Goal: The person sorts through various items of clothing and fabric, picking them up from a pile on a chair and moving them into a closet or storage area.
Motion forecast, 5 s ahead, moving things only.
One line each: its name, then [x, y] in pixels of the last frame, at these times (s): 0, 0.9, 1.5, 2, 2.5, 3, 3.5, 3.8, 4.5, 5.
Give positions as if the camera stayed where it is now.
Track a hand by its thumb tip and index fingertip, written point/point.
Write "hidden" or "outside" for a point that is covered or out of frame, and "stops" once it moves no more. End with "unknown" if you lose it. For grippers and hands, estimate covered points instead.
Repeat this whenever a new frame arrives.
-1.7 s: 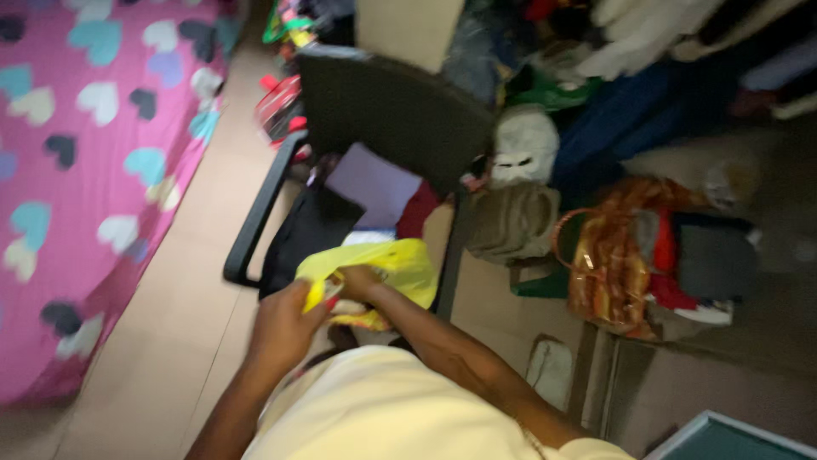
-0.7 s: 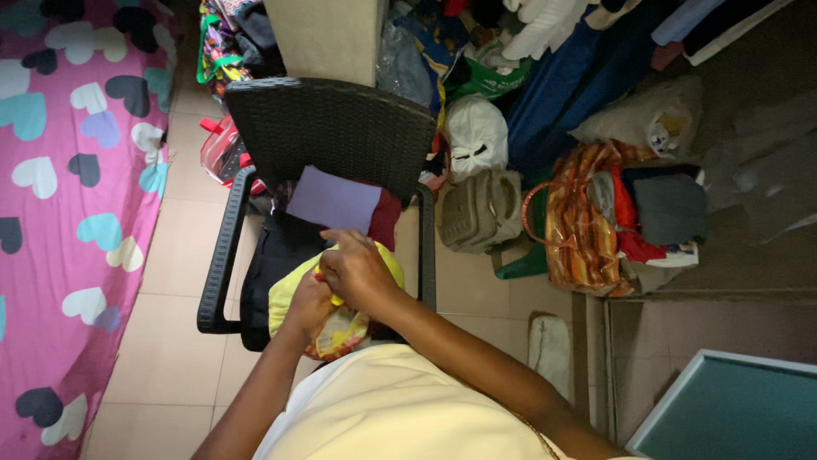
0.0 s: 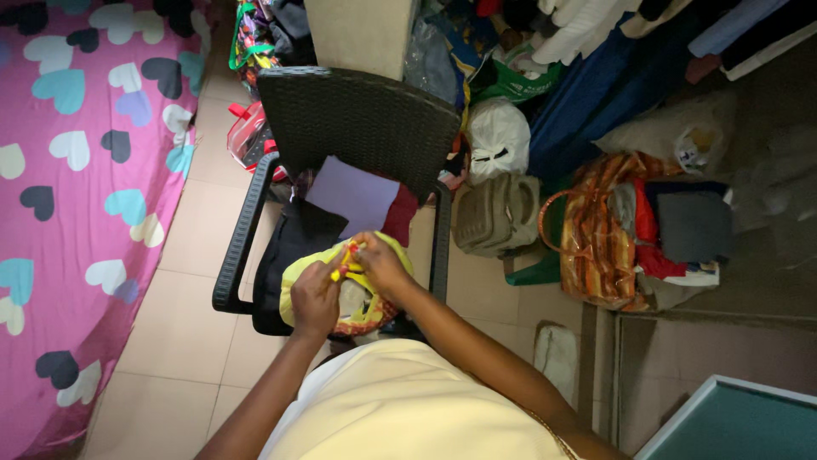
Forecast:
yellow plastic bag with red print: [347, 285] [350, 281] [346, 278] [329, 288] [335, 285] [331, 285] [334, 288] [331, 288] stops
left hand: [337, 277]/[346, 249] [329, 259]/[338, 262] [321, 258]/[313, 264] [265, 263]/[275, 278] [313, 300]/[299, 293] [337, 281]/[338, 286] [344, 293]/[343, 286] [343, 291]/[338, 277] [325, 276]/[326, 273] [327, 277]/[314, 272]
right hand: [350, 250]/[349, 246] [330, 282]/[340, 261] [348, 267]/[349, 264] [383, 299]/[367, 285] [365, 271]/[347, 264] [358, 282]/[354, 276] [345, 273]/[347, 265] [332, 276]/[336, 267] [340, 280]/[325, 268] [331, 274]/[332, 268]

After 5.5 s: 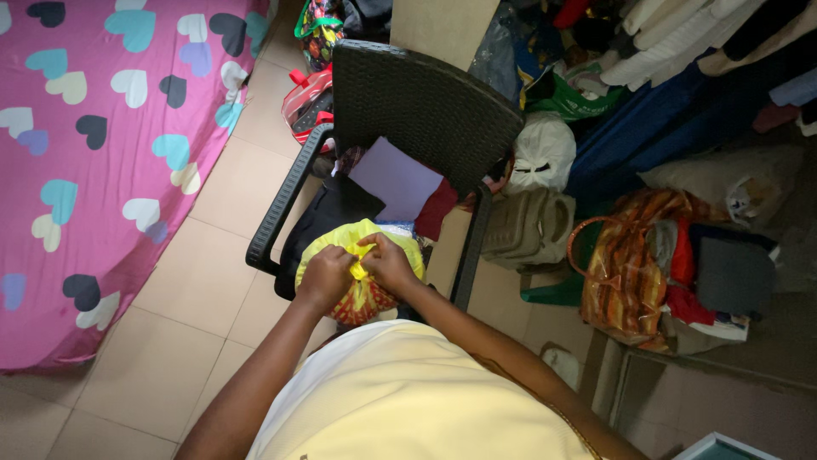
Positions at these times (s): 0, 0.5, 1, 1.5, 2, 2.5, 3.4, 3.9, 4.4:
yellow plastic bag with red print: [359, 271] [359, 269] [361, 270] [359, 269] [371, 285] [494, 253] [502, 122] [502, 122] [531, 138]
left hand: [348, 270]/[354, 262] [345, 261]/[346, 258] [353, 268]/[354, 271] [339, 261]/[330, 266] [340, 256]/[340, 262] [400, 222]/[393, 220] [495, 128]/[496, 137] [511, 162]/[502, 169] [523, 238]/[509, 242]
right hand: [365, 263]/[361, 247] [365, 265]/[361, 245] [362, 277]/[370, 270] [371, 280]/[377, 277] [372, 291]/[370, 284] [513, 257]/[506, 245] [502, 136]/[494, 120] [505, 152]/[514, 123] [492, 166]/[500, 148]

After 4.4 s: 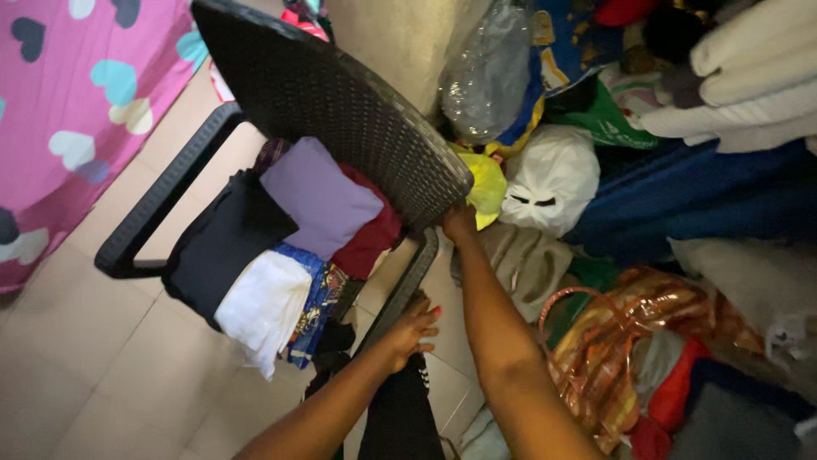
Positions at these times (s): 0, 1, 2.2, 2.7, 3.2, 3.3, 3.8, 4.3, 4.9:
yellow plastic bag with red print: [477, 188] [428, 208] stops
folded black garment: [223, 243] [223, 243] outside outside outside outside outside [142, 446] outside
stack of plastic-wrapped white and patterned fabrics: [271, 304] [253, 310] [216, 295] stops
left hand: [434, 314]/[429, 304] [238, 316]/[237, 307] [5, 449]/[52, 360] outside outside/[77, 446] outside/[19, 447] outside outside/[57, 394] outside/[138, 415]
right hand: [432, 206]/[450, 183] [256, 249]/[272, 230] outside outside/[176, 442] outside/[230, 391] outside/[184, 430] outside [212, 434]/[275, 348] outside/[280, 455]

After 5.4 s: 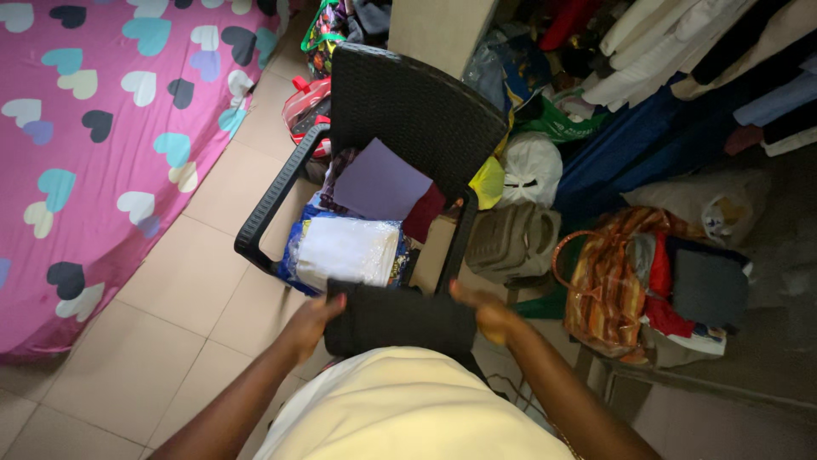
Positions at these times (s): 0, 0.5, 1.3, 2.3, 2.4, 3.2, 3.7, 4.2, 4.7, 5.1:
yellow plastic bag with red print: [488, 183] [488, 183] [488, 183] [488, 183] [488, 183] [488, 183] [467, 170] [463, 171] [466, 171] [477, 174]
folded black garment: [398, 319] [396, 231] [361, 205] [413, 257] [426, 267] [550, 171] [497, 142] [487, 145] [498, 136] [504, 145]
left hand: [342, 297]/[356, 296] [339, 198]/[355, 208] [343, 194]/[379, 186] [393, 247]/[409, 247] [408, 258]/[422, 248] [524, 210]/[494, 225] [492, 163]/[485, 172] [492, 162]/[487, 166] [490, 172]/[488, 172] [493, 184]/[489, 186]
right hand: [448, 287]/[443, 307] [452, 207]/[449, 197] [402, 242]/[416, 225] [428, 263]/[419, 252] [440, 269]/[437, 257] [571, 193]/[572, 172] [484, 137]/[482, 140] [479, 132]/[478, 139] [500, 147]/[505, 134] [511, 200]/[517, 195]

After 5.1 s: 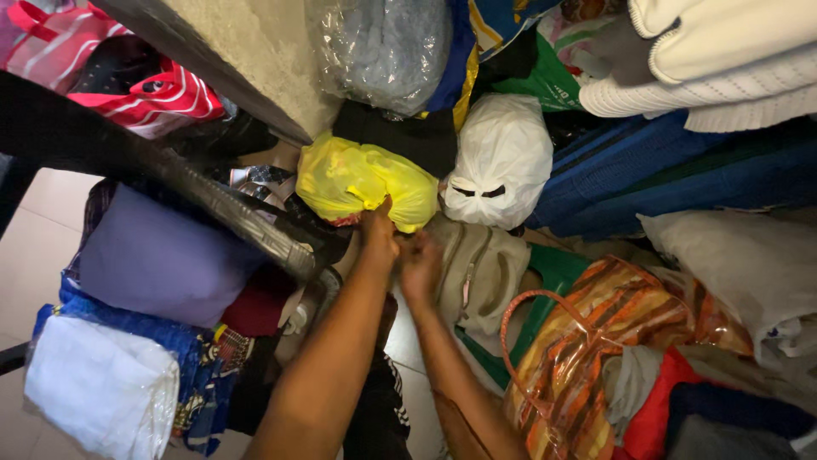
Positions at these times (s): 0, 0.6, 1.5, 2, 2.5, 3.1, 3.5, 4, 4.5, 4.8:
yellow plastic bag with red print: [365, 184] [372, 232] stops
stack of plastic-wrapped white and patterned fabrics: [107, 386] [107, 386] [128, 366] [93, 381] [149, 354] [114, 376] [108, 375] [138, 364] [135, 368] [125, 371]
left hand: [389, 198]/[390, 195] [322, 386]/[323, 358] [99, 375]/[97, 388] [70, 414]/[122, 374] [158, 361]/[112, 388] [84, 398]/[127, 365] [92, 394]/[142, 361] [81, 403]/[136, 369] [81, 407]/[124, 374] [86, 414]/[130, 381]
right hand: [402, 243]/[414, 233] [358, 328]/[355, 314] [109, 376]/[167, 322] [60, 455]/[60, 391] [151, 361]/[202, 300] outside/[104, 423] [88, 442]/[121, 388] [183, 354]/[209, 338] [152, 364]/[194, 368] [78, 397]/[142, 355]

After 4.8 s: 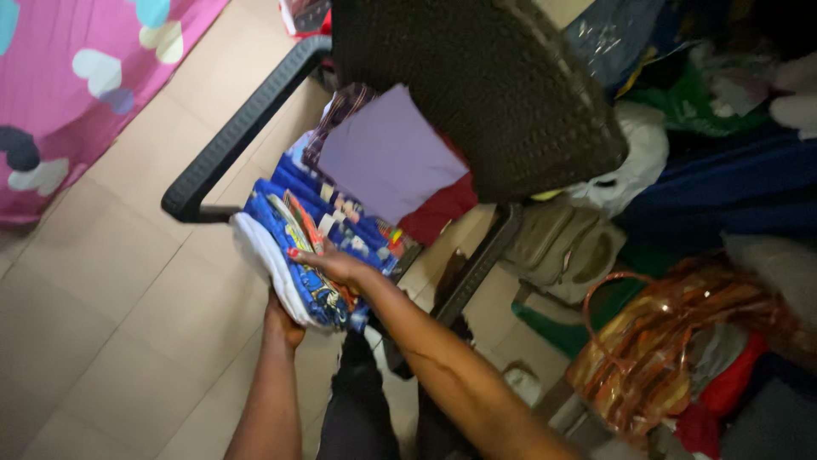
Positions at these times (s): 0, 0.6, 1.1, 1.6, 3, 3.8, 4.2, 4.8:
stack of plastic-wrapped white and patterned fabrics: [294, 258] [312, 272] [321, 311] [481, 370] [708, 94] outside outside outside
left hand: [272, 281]/[295, 269] [305, 286]/[271, 268] [259, 304]/[250, 287] [421, 317]/[423, 306] [626, 122]/[615, 141] [591, 195]/[578, 204] [604, 199]/[589, 210] [589, 271]/[581, 262]
right hand: [296, 257]/[320, 246] [347, 280]/[333, 273] [391, 337]/[375, 317] [572, 425]/[529, 367] [703, 122]/[681, 121] outside outside [563, 248]/[550, 235]

